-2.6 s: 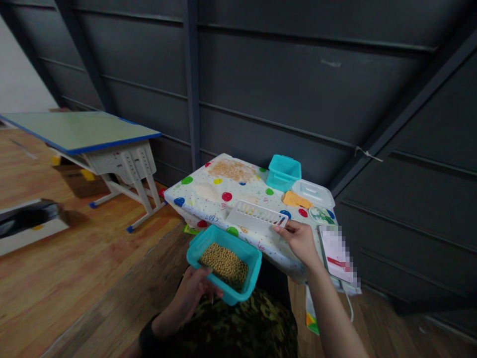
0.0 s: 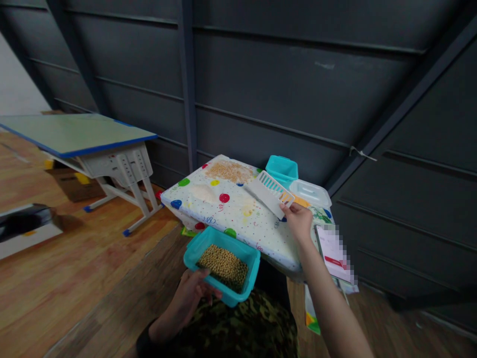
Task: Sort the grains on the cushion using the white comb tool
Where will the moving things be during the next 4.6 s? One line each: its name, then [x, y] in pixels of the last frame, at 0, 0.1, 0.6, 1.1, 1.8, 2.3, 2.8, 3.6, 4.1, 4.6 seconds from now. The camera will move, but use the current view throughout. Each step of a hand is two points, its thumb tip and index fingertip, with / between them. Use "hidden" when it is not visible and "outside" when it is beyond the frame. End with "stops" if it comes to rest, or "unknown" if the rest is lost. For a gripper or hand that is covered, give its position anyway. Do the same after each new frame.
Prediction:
white slotted comb tool: [269, 193] [269, 194] [264, 195] [263, 199] [260, 202] [259, 203] [258, 205] [256, 209] [253, 214] [252, 215]
right hand: [281, 202]/[282, 210] [280, 201]/[280, 208] [274, 201]/[278, 210] [273, 206]/[274, 209] [271, 208]/[273, 209] [272, 209]/[274, 210] [271, 212]/[272, 212] [269, 214]/[272, 216] [268, 218]/[270, 218] [266, 221]/[268, 221]

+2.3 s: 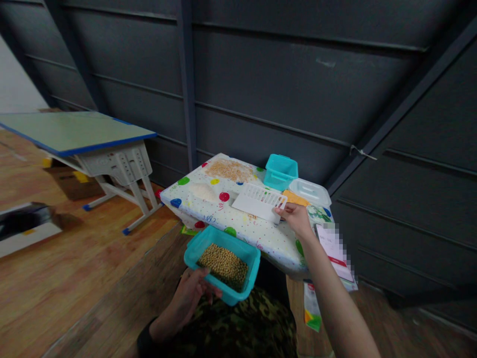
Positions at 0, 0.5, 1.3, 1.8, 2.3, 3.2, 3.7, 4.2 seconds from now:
white slotted comb tool: [259, 202] [258, 204] [255, 208] [253, 213] [252, 214] [246, 220] [276, 200] [265, 194]
left hand: [213, 268]/[211, 274] [213, 269]/[210, 275] [216, 270]/[212, 275] [217, 270]/[213, 274] [220, 272]/[217, 277] [223, 274]/[221, 280] [221, 272]/[217, 279] [216, 269]/[210, 274]
right hand: [272, 208]/[273, 209] [271, 211]/[272, 211] [269, 213]/[272, 215] [268, 217]/[270, 217] [266, 220]/[268, 220] [262, 229]/[263, 229] [281, 210]/[279, 210] [269, 205]/[267, 209]

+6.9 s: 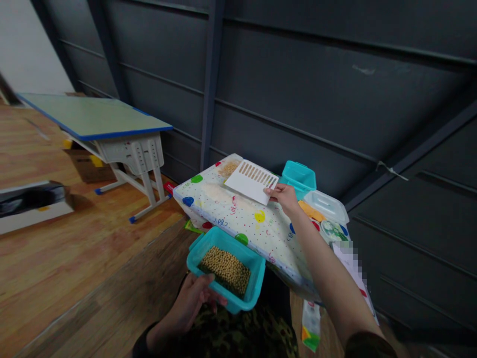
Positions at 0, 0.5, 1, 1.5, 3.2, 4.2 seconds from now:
white slotted comb tool: [252, 181] [246, 186] [252, 190] [258, 194] hidden [251, 186]

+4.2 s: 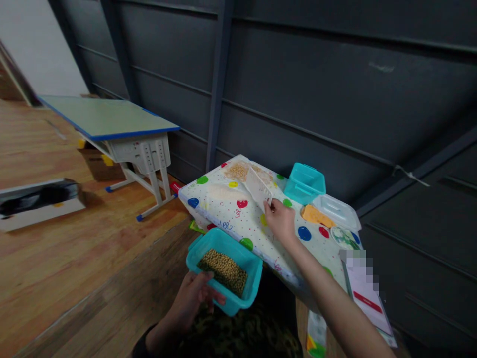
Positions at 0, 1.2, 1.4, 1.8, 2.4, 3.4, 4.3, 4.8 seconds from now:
white slotted comb tool: [258, 189] [250, 185] [246, 181] [232, 178] [250, 174] [245, 175] [236, 173] [230, 183]
right hand: [266, 202]/[266, 210] [258, 197]/[260, 206] [255, 193]/[258, 202] [244, 184]/[248, 190] [260, 180]/[259, 182] [255, 182]/[257, 185] [247, 182]/[250, 189] [243, 188]/[249, 196]

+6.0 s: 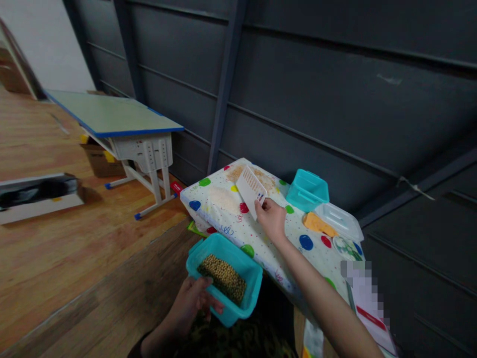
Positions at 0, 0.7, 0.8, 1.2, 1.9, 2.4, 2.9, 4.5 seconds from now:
white slotted comb tool: [251, 191] [238, 186] [249, 182] [247, 180] [265, 188] [281, 196] [248, 186] [259, 192]
right hand: [257, 200]/[258, 210] [248, 199]/[251, 209] [260, 195]/[264, 205] [253, 189]/[253, 195] [272, 196]/[271, 201] [287, 203]/[286, 207] [254, 195]/[252, 201] [267, 201]/[266, 200]

